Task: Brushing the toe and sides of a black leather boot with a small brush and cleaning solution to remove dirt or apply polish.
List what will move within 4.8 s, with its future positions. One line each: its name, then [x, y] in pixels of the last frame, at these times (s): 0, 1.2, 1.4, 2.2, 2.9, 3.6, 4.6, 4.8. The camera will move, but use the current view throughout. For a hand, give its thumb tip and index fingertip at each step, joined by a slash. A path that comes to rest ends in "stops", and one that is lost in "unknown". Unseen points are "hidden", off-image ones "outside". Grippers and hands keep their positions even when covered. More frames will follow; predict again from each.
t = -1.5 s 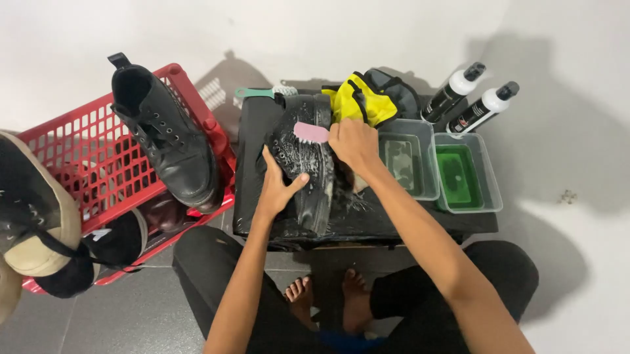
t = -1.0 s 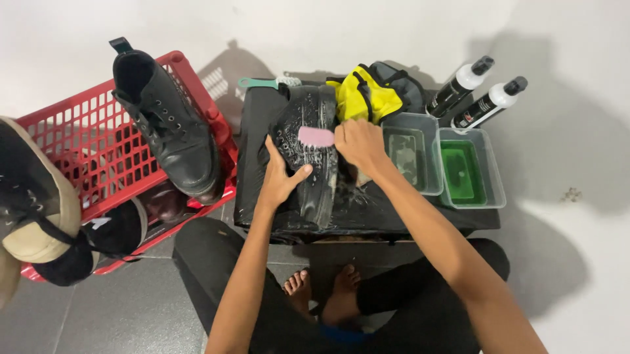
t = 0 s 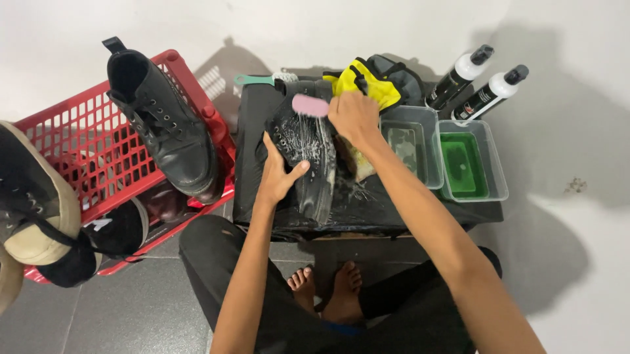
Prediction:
small pink brush: [310, 105] [334, 112] [334, 133] [326, 140] [315, 143] [314, 140] [306, 115] [307, 119]
left hand: [308, 164]/[265, 130] [309, 166]/[269, 130] [309, 165]/[268, 129] [309, 164]/[266, 130] [311, 167]/[267, 128] [310, 162]/[268, 127] [273, 151]/[261, 129] [273, 147]/[263, 129]
right hand: [339, 102]/[343, 114] [365, 107]/[367, 120] [363, 122]/[371, 138] [350, 127]/[359, 143] [342, 135]/[349, 149] [337, 128]/[347, 143] [331, 124]/[307, 120] [327, 125]/[309, 124]

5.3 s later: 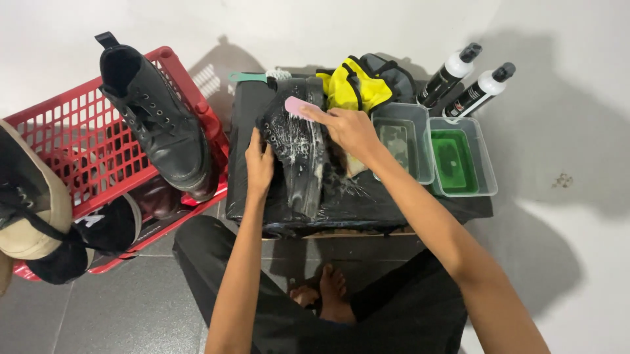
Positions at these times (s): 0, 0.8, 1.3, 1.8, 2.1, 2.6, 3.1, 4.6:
right hand: [322, 123]/[315, 125] [327, 126]/[300, 112] [333, 133]/[304, 118] [335, 131]/[311, 116] [330, 134]/[298, 119] [337, 120]/[308, 105] [326, 121]/[305, 117] [304, 113]/[310, 113]

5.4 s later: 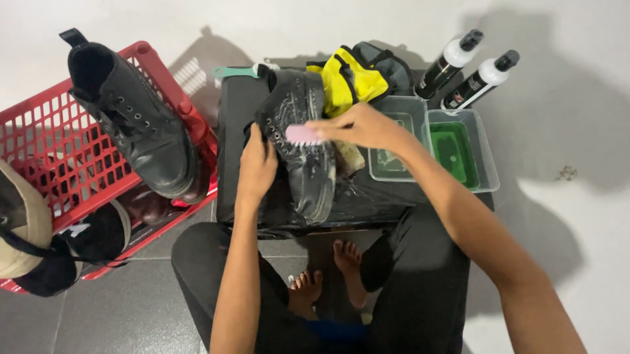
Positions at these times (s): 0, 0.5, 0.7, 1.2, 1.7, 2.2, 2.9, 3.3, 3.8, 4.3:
small pink brush: [303, 134] [289, 111] [289, 111] [294, 120] [303, 93] [291, 99] [290, 111] [295, 94] [287, 110] [290, 116]
soapy black leather boot: [301, 148] [300, 145] [297, 145] [292, 146] stops
left hand: [271, 141]/[255, 122] [268, 142]/[253, 121] [265, 144]/[250, 123] [264, 144]/[248, 120] [266, 145]/[248, 123] [264, 146]/[247, 122] stops
right hand: [318, 136]/[310, 135] [302, 119]/[299, 111] [301, 122]/[299, 117] [308, 126]/[299, 120] [315, 103]/[313, 100] [305, 108]/[298, 96] [305, 119]/[306, 122] [306, 107]/[306, 95] [298, 120]/[296, 113] [303, 124]/[300, 122]

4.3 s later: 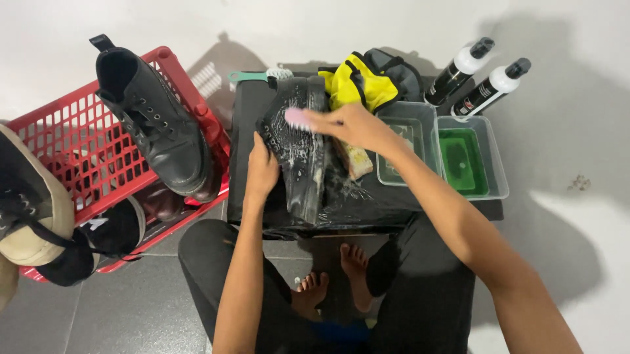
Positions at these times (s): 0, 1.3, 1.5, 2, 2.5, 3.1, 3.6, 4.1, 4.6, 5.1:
small pink brush: [300, 119] [295, 115] [296, 136] [291, 138] [289, 140] [298, 137] [305, 142] [299, 144] [283, 140] [287, 131]
right hand: [312, 127]/[309, 125] [303, 122]/[304, 120] [308, 141]/[300, 135] [304, 145]/[294, 137] [304, 150]/[289, 138] [313, 140]/[305, 137] [314, 143]/[303, 138] [308, 146]/[299, 144] [296, 151]/[283, 137] [298, 143]/[297, 136]

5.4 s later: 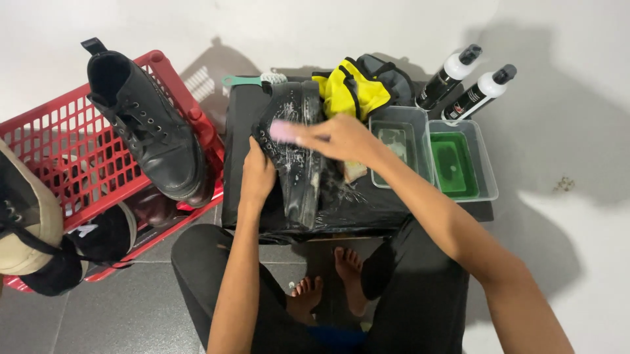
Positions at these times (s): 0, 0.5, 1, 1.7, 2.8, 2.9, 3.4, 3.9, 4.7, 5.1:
small pink brush: [286, 132] [278, 141] [281, 145] [294, 117] [309, 129] [308, 107] [300, 136] [307, 145] [306, 122] [300, 141]
right hand: [297, 141]/[293, 137] [293, 151]/[282, 140] [294, 152]/[286, 145] [303, 128]/[305, 122] [319, 134]/[316, 129] [318, 118]/[312, 107] [312, 141]/[312, 138] [318, 143]/[310, 143] [314, 128]/[309, 117] [310, 137]/[308, 137]

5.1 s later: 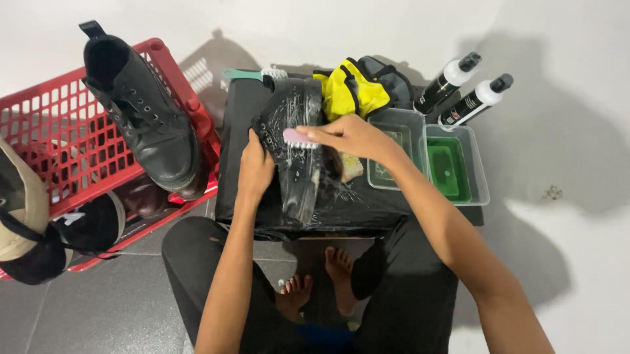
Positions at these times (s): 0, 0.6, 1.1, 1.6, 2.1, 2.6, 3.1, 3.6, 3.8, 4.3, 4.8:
small pink brush: [300, 138] [303, 131] [304, 138] [307, 117] [306, 121] [307, 139] [307, 135] [308, 116] [308, 136] [310, 125] [308, 113]
right hand: [311, 135]/[308, 135] [314, 124]/[335, 140] [310, 137]/[342, 154] [309, 121]/[343, 135] [307, 126]/[341, 140] [310, 139]/[346, 154] [310, 135]/[343, 152] [307, 123]/[339, 142] [312, 137]/[345, 155] [311, 125]/[344, 146] [306, 120]/[339, 137]

